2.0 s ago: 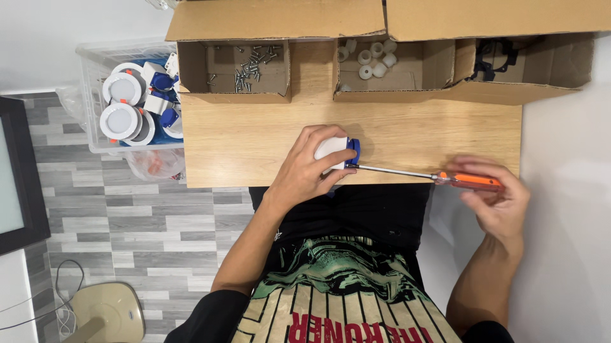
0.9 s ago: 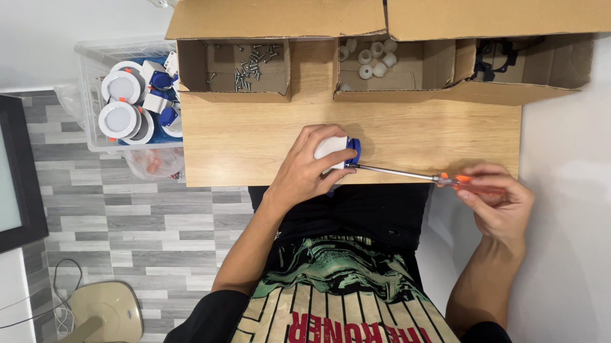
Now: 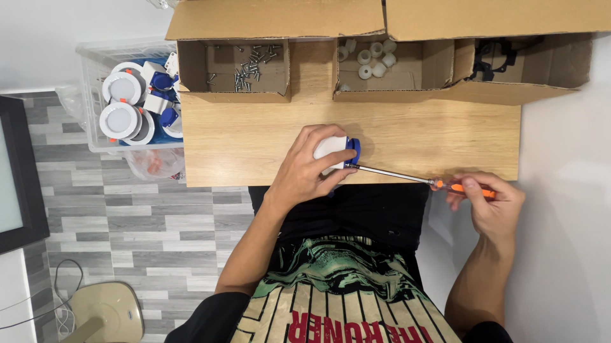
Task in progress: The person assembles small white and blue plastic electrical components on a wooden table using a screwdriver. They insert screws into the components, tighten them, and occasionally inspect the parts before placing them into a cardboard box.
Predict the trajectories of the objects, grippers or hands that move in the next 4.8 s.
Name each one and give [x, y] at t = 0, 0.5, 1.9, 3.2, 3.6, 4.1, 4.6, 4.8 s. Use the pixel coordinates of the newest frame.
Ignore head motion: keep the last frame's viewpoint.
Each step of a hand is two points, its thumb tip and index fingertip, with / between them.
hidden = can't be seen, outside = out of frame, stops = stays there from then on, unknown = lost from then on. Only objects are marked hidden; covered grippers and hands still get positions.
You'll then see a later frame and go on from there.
orange-handled screwdriver: [430, 182] [430, 180] [445, 184] [461, 169] [448, 174] [435, 183] [430, 182] [428, 180]
left hand: [356, 169]/[353, 154] [345, 167]/[353, 153] [355, 168]/[353, 167] [357, 171]/[347, 141] [358, 177]/[346, 161] [355, 176]/[347, 157] [354, 176]/[351, 158] [353, 174]/[353, 157]
right hand: [466, 179]/[458, 179] [468, 189]/[462, 175] [480, 201]/[489, 193] [516, 191]/[518, 181] [503, 190]/[503, 182] [489, 194]/[487, 185] [483, 188]/[478, 181] [481, 180]/[469, 180]

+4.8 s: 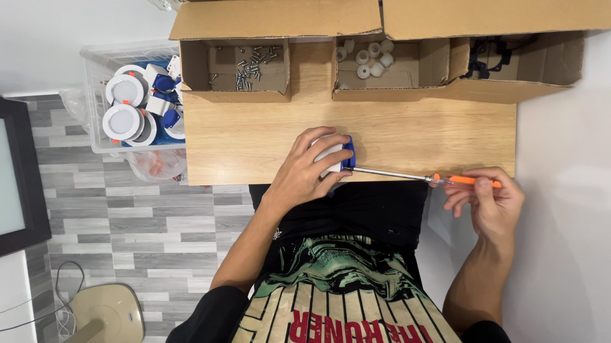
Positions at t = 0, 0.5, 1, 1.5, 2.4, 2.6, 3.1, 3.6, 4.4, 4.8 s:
left hand: [352, 171]/[351, 154] [344, 169]/[351, 155] [341, 167]/[350, 154] stops
right hand: [478, 178]/[467, 178] [472, 190]/[468, 184] [463, 194]/[470, 183] [458, 189]/[462, 181] [454, 195]/[464, 182] [471, 174]/[464, 163] [453, 195]/[469, 178] [461, 187]/[468, 177] [460, 194]/[471, 183] [464, 182]/[464, 178]

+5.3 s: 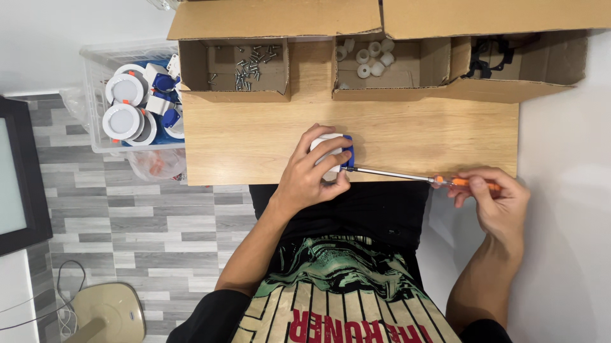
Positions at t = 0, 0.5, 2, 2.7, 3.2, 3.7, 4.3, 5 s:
orange-handled screwdriver: [428, 179] [440, 184] [426, 134] stops
blue socket with flip lid: [348, 152] [347, 151] [353, 159] [335, 164] [364, 204] [416, 204] [476, 131] outside
white plastic socket housing: [327, 153] [326, 155] [336, 155] [333, 166] [334, 153] stops
left hand: [342, 167]/[347, 158] [351, 168]/[348, 165] [356, 179]/[363, 143] [352, 184]/[352, 153] [370, 235]/[365, 201] [417, 244]/[425, 208] [468, 180]/[502, 128] outside
right hand: [474, 175]/[463, 178] [482, 197]/[486, 192] [447, 154]/[457, 145] [448, 154]/[456, 146] [418, 187]/[423, 174] [433, 180]/[428, 180] [592, 162]/[590, 170] [509, 107]/[505, 102]

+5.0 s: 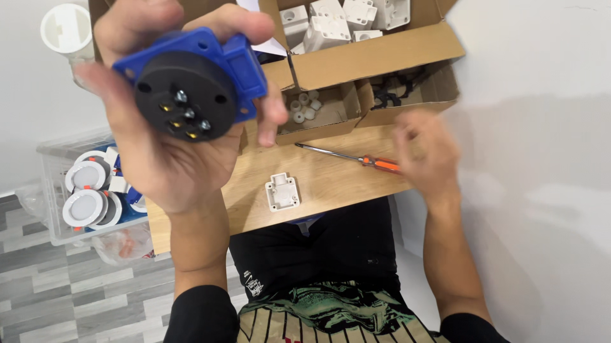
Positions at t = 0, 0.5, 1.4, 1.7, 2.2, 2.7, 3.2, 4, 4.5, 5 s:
orange-handled screwdriver: [358, 159] [363, 159] [281, 110] [313, 94] [281, 89] [273, 89] [300, 80] [274, 83] [281, 87] [278, 102]
blue socket with flip lid: [191, 86] [191, 94] [83, 107] [115, 85] [126, 69] [87, 60] [110, 46] [71, 51] [106, 50] [127, 57]
left hand: [86, 75]/[177, 22] [99, 55]/[193, 47] [14, 71]/[108, 74] [54, 36]/[142, 55] [73, 23]/[160, 45] outside/[108, 31] outside/[128, 19] outside/[81, 18] outside/[120, 20] [53, 14]/[138, 24]
right hand: [404, 128]/[399, 125] [358, 158]/[362, 159] [314, 91]/[281, 101] [333, 71]/[278, 94] [327, 73]/[283, 81] [328, 61]/[272, 79] [289, 70]/[256, 72] [306, 71]/[275, 71] [305, 71]/[254, 85] [284, 99]/[257, 82]

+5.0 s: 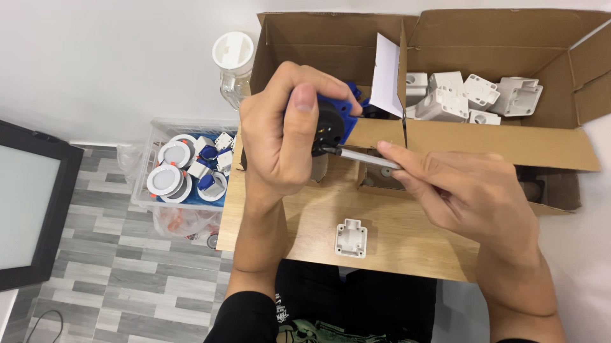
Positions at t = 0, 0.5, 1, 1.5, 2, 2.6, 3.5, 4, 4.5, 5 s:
orange-handled screwdriver: [396, 166] [476, 124] [491, 119] [468, 195] [480, 209] [442, 193] [437, 191] [438, 192] [438, 192] [562, 162]
blue socket with flip lid: [329, 122] [287, 72] [345, 88] [407, 137] [445, 142] [417, 135] [414, 139] [415, 139] [414, 139] [417, 147]
left hand: [305, 87]/[342, 95] [264, 57]/[281, 33] [378, 111]/[360, 49] [441, 144]/[425, 87] [407, 211]/[427, 74] [392, 88]/[456, 101] [409, 100]/[446, 114] [408, 102]/[445, 116] [409, 101]/[445, 118] [397, 93]/[438, 148]
right hand: [403, 165]/[386, 145] [492, 127]/[484, 111] [491, 117]/[486, 101] [403, 193]/[467, 94] [421, 165]/[482, 102] [394, 153]/[443, 101] [407, 135]/[434, 103] [403, 139]/[434, 102] [403, 136]/[435, 102] [493, 161]/[469, 141]

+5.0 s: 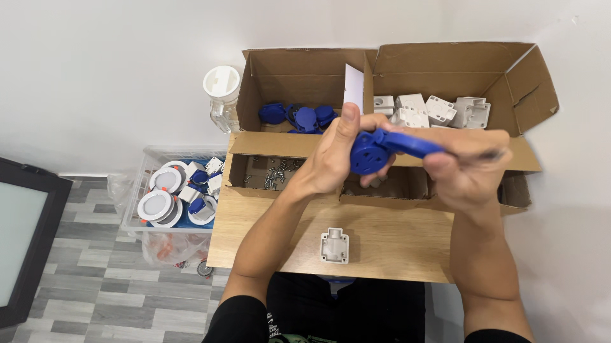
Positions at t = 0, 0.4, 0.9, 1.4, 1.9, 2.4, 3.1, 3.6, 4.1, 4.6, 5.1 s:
orange-handled screwdriver: [482, 156] [495, 121] [463, 152] [429, 199] [422, 195] [446, 176] [458, 166] [441, 157] [440, 158] [459, 163] [451, 169]
blue socket with flip lid: [374, 152] [382, 156] [374, 152] [373, 163] [374, 154] [371, 142] [376, 137] [375, 137] [376, 133] [379, 128] [380, 124]
left hand: [350, 108]/[393, 153] [356, 113]/[405, 165] [347, 111]/[403, 125] [346, 122]/[403, 118] [358, 138]/[390, 105] [356, 153]/[377, 124] [375, 162]/[392, 126] [377, 160]/[390, 110] [364, 126]/[379, 111] [373, 145]/[377, 102] [367, 141]/[372, 90]
right hand: [430, 158]/[417, 146] [453, 123]/[457, 171] [429, 168]/[402, 135] [364, 200]/[387, 146] [370, 169]/[393, 145] [391, 167]/[407, 125] [408, 145]/[414, 110] [398, 138]/[404, 114] [399, 135]/[401, 124] [412, 140]/[421, 99] [403, 138]/[415, 115]

